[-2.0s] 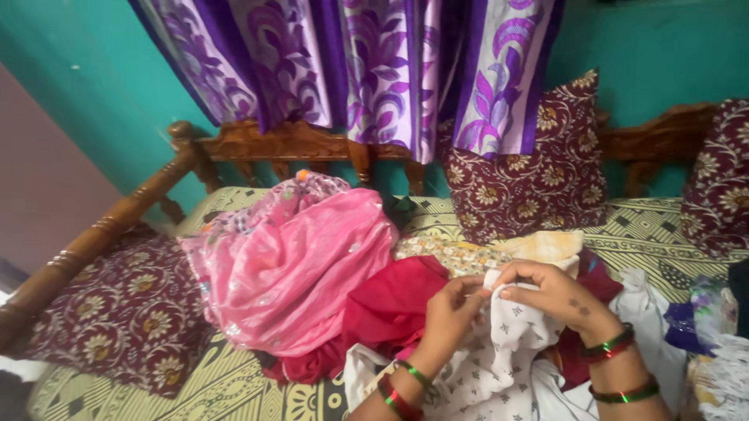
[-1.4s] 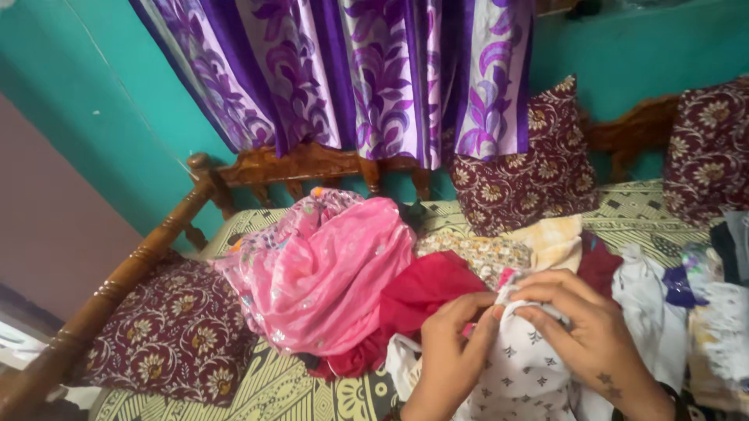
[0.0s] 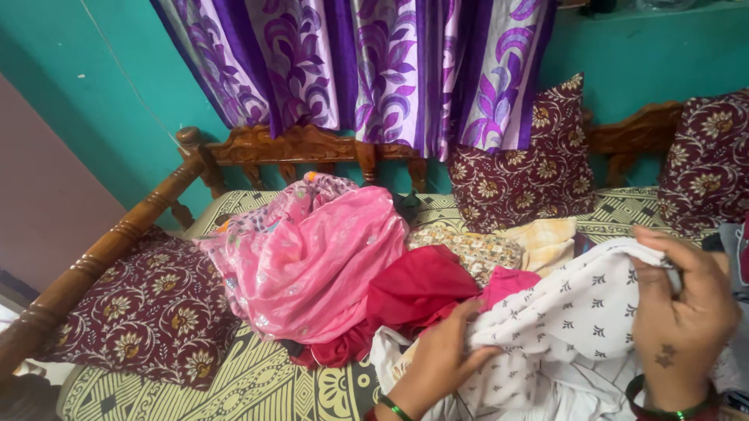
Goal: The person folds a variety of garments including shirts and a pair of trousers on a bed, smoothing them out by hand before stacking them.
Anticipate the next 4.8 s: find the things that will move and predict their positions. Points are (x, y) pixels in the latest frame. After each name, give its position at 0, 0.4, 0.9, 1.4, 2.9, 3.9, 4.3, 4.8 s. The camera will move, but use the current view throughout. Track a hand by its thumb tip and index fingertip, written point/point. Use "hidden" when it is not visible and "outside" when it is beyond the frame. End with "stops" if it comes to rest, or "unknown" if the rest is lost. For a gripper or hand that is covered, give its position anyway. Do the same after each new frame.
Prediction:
white garment with small dark print: (568, 313) (530, 315) (492, 357) (509, 326) (494, 334) (513, 341) (514, 334) (503, 328)
left hand: (498, 353)/(478, 306) (422, 318)/(425, 292) (406, 326)/(410, 323) (398, 300)/(395, 277) (499, 387)/(504, 350) (538, 271)/(538, 282) (560, 282)/(555, 286) (552, 278)/(549, 277)
right hand: (638, 255)/(645, 240) (634, 284)/(637, 259) (580, 356)/(576, 347) (640, 319)/(623, 288) (552, 290)/(552, 283) (589, 289)/(586, 284) (592, 299)/(580, 289) (591, 298)/(593, 299)

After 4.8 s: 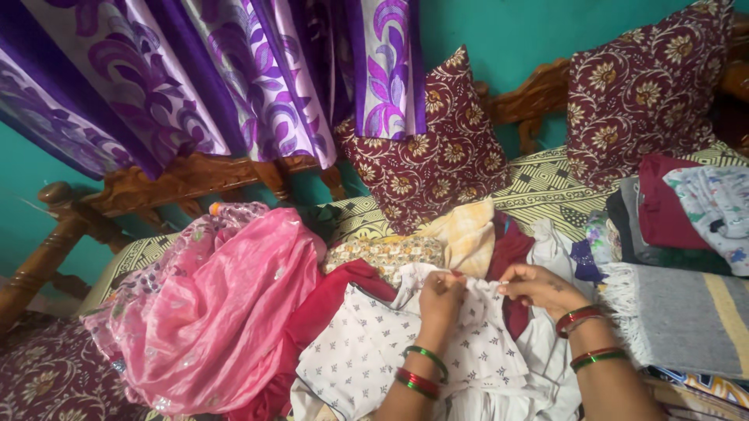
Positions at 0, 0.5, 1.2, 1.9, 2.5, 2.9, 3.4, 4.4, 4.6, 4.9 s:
white garment with small dark print: (421, 345) (424, 346) (422, 344) (401, 352) (403, 349) (401, 342) (401, 344) (422, 352) (420, 358) (417, 356)
left hand: (460, 278)/(458, 277) (450, 265)/(451, 258) (428, 343)/(432, 330) (348, 410)/(342, 382) (375, 420)/(376, 387) outside/(348, 384) (341, 412)/(339, 374) (327, 359)/(341, 368) (339, 378)/(336, 355) (333, 377)/(328, 351)
right hand: (501, 291)/(504, 290) (501, 273)/(504, 274) (482, 286)/(476, 284) (498, 382)/(488, 366) (446, 399)/(431, 372) (381, 417)/(357, 386) (365, 411)/(352, 386) (413, 382)/(413, 376) (423, 368)/(422, 370) (406, 388)/(425, 352)

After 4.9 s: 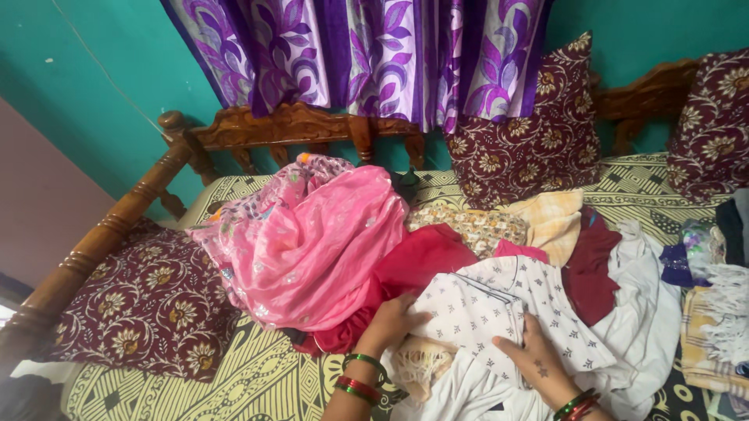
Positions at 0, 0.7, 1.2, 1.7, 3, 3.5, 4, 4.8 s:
white garment with small dark print: (509, 313) (507, 318) (511, 312) (501, 314) (487, 301) (487, 286) (495, 294) (556, 317)
left hand: (427, 315)/(420, 294) (425, 319)/(409, 278) (446, 311)/(433, 274) (469, 317)/(466, 284) (442, 294)/(453, 298) (467, 318)/(444, 289) (448, 297)/(436, 276) (541, 368)/(549, 336)
right hand: (496, 339)/(513, 313) (450, 356)/(469, 307) (468, 323)/(467, 289) (523, 275)/(501, 273) (513, 297)/(508, 296) (486, 312)/(489, 287) (494, 332)/(490, 286) (568, 314)/(546, 308)

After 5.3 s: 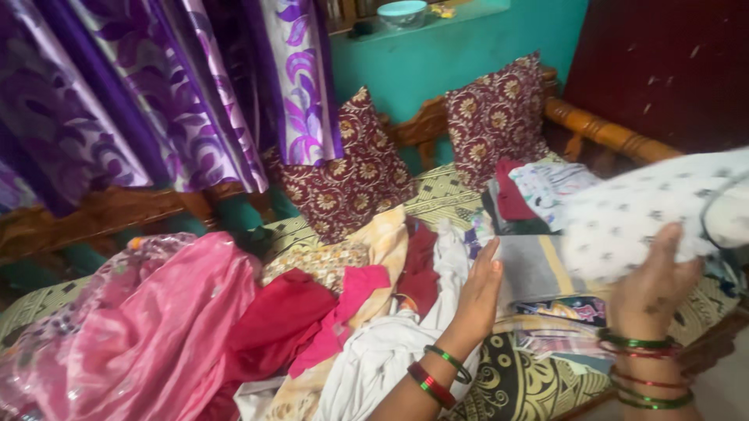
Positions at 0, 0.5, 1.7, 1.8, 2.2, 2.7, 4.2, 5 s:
white garment with small dark print: (655, 216) (574, 246) (546, 260) stops
bright pink printed T-shirt: (342, 313) (342, 313) (342, 313) (342, 313) (346, 307) (341, 296) (437, 334) (434, 321)
left hand: (496, 266)/(495, 242) (497, 258)/(511, 253) (321, 347)/(319, 329) (319, 354)/(315, 337) (302, 356)/(303, 344) (320, 347)/(307, 332) (343, 344)/(333, 324) (335, 333)/(316, 303)
right hand: (666, 230)/(664, 210) (596, 284)/(568, 249) (429, 333)/(421, 318) (412, 346)/(404, 333) (368, 336)/(361, 318) (338, 329)/(329, 322) (443, 280)/(431, 274) (471, 271)/(466, 266)

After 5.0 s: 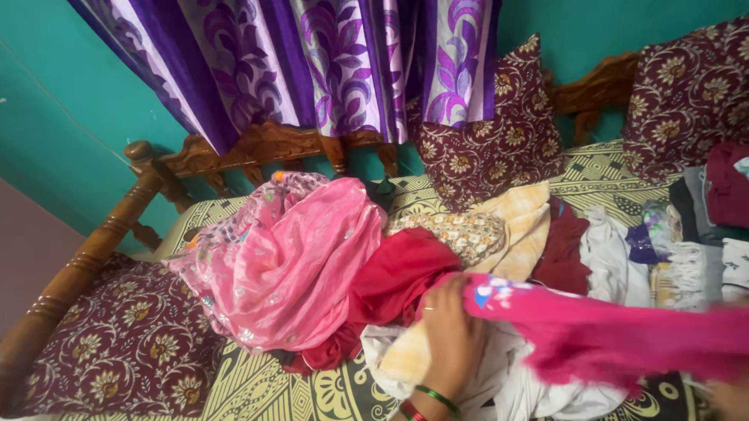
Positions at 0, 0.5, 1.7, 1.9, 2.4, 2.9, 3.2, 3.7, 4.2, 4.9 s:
bright pink printed T-shirt: (609, 333) (551, 276) (511, 295) (526, 293) (513, 255) (517, 238) (484, 253) (495, 258) (532, 319) (501, 252)
left hand: (477, 310)/(464, 274) (387, 279)/(381, 269) (406, 304)/(406, 291) (454, 353)/(463, 336) (354, 278)/(344, 262) (365, 284)/(336, 276) (377, 279)/(379, 258) (391, 303)/(389, 302) (334, 298)/(330, 284) (364, 302)/(366, 292)
right hand: (683, 289)/(672, 281) (703, 244)/(690, 245) (525, 293)/(513, 277) (506, 299)/(484, 271) (617, 246)/(612, 227) (586, 246)/(602, 248) (594, 257)/(603, 254) (616, 274)/(610, 264) (683, 264)/(675, 261) (651, 278)/(643, 272)

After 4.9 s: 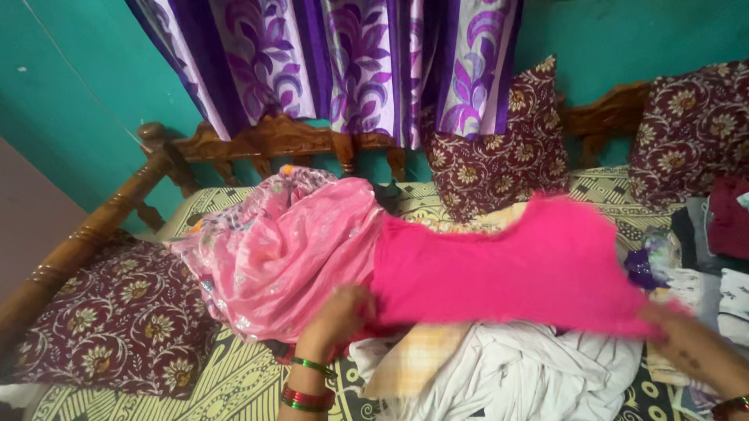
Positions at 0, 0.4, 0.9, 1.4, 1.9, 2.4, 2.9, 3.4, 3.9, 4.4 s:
bright pink printed T-shirt: (509, 271) (505, 305) (501, 309) (483, 293) (495, 292) (491, 307) (497, 319) (504, 331) (500, 314) (503, 304)
left hand: (368, 304)/(372, 295) (454, 325)/(451, 297) (477, 348)/(482, 314) (487, 340)/(491, 321) (438, 321)/(423, 287) (454, 332)/(435, 293) (474, 378)/(474, 375) (472, 387)/(466, 382) (442, 351)/(440, 340) (386, 331)/(385, 323)
right hand: (658, 314)/(650, 308) (500, 338)/(491, 321) (542, 283)/(547, 270) (479, 214)/(481, 216) (460, 294)/(455, 268) (530, 298)/(541, 275) (556, 405)/(553, 386) (529, 395)/(531, 382) (600, 389)/(594, 373) (660, 364)/(658, 348)

